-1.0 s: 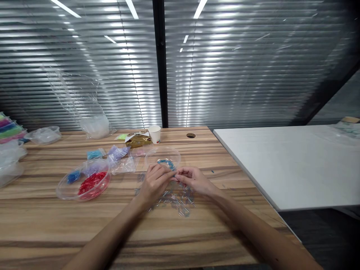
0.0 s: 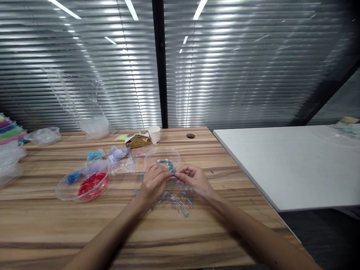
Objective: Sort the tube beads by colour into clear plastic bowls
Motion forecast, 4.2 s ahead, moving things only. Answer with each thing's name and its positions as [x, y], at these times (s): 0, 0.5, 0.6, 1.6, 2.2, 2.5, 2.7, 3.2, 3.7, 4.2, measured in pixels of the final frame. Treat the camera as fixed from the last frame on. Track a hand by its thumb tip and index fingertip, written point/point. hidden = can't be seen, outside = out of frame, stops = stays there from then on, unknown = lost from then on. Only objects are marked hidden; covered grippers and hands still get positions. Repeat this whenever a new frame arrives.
blue tube bead: [175, 175] [174, 175] [174, 175] [174, 175] [227, 225] [227, 225] [227, 225] [227, 225] hidden hidden
left hand: [172, 176]/[173, 176] [172, 177]/[174, 175] [172, 177]/[175, 175] [171, 177]/[175, 177] [162, 166]/[163, 166] [165, 167]/[167, 165] [169, 173]/[173, 170] [233, 235]/[228, 227] [215, 213]/[216, 217] [161, 158]/[162, 161]
right hand: [176, 175]/[177, 175] [176, 174]/[177, 173] [176, 175]/[177, 173] [175, 173]/[176, 173] [178, 175]/[175, 176] [189, 162]/[186, 165] [208, 160]/[205, 159] [215, 171]/[214, 169] [215, 167]/[210, 168] [188, 169]/[185, 171]

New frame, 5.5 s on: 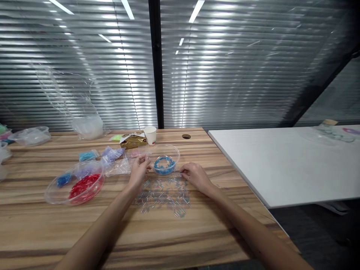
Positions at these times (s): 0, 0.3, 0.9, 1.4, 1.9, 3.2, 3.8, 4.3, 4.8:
clear plastic bowl of blue beads: [163, 160] [163, 160] [164, 160] [165, 160] [166, 159] [172, 162] stops
left hand: [153, 158]/[149, 156] [153, 158]/[149, 157] [153, 158]/[149, 157] [153, 158]/[149, 158] [155, 157]/[151, 156] [158, 160]/[157, 155] stops
right hand: [184, 174]/[181, 174] [184, 172]/[181, 171] [183, 171]/[180, 172] [183, 172]/[179, 173] [188, 161]/[184, 161] [186, 161]/[182, 160] [186, 161]/[182, 161] stops

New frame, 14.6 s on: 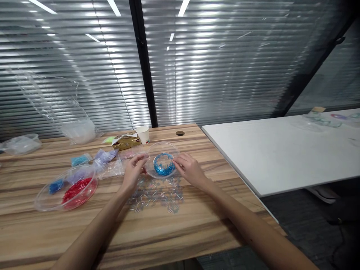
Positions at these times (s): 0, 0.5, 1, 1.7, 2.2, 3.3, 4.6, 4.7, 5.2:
right hand: [174, 163]/[172, 164] [174, 164]/[171, 164] [174, 164]/[172, 165] [173, 164]/[172, 166] [174, 164]/[172, 166] [173, 165]/[171, 166] [174, 165]/[171, 165] [175, 164]/[171, 163] [180, 161]/[171, 156]

